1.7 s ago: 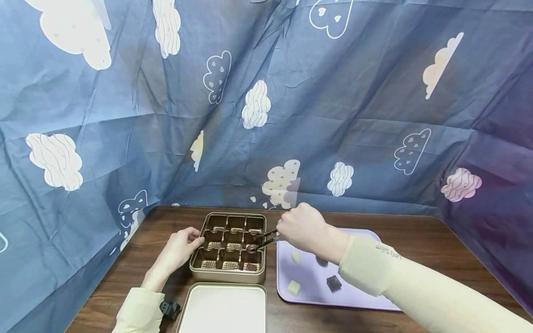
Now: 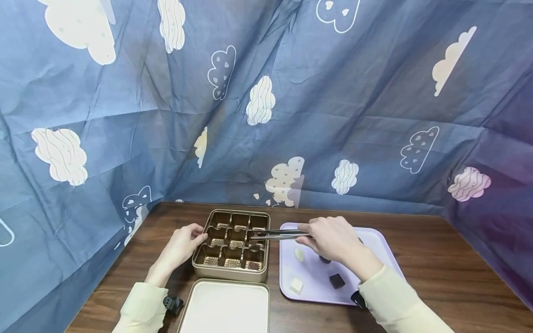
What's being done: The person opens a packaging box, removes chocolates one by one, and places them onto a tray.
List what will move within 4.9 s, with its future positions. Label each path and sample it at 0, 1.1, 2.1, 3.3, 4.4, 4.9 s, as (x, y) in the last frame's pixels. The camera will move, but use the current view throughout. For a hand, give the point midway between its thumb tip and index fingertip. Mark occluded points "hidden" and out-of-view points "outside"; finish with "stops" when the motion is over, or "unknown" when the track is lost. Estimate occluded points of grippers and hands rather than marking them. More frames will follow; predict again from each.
metal tongs: (291, 234) (349, 244) (416, 273) (404, 254) (370, 241) (349, 235)
oval brown chocolate: (253, 236) (304, 235) (369, 264) (368, 263) (363, 264) (363, 264)
right hand: (308, 238) (373, 251) (444, 281) (429, 262) (395, 251) (375, 242)

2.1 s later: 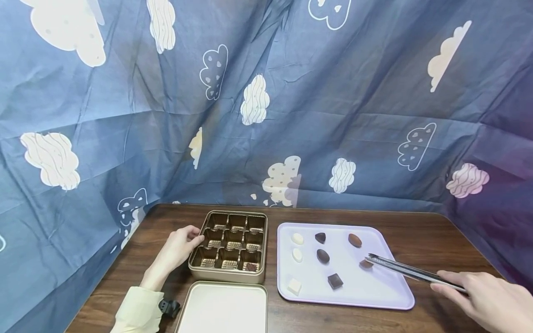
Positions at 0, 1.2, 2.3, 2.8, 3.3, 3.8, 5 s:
metal tongs: (414, 272) (401, 253) (367, 240) (345, 235) (317, 229) (292, 248) (268, 246)
right hand: (442, 279) (426, 261) (392, 250) (371, 241) (341, 235) (314, 247) (287, 242)

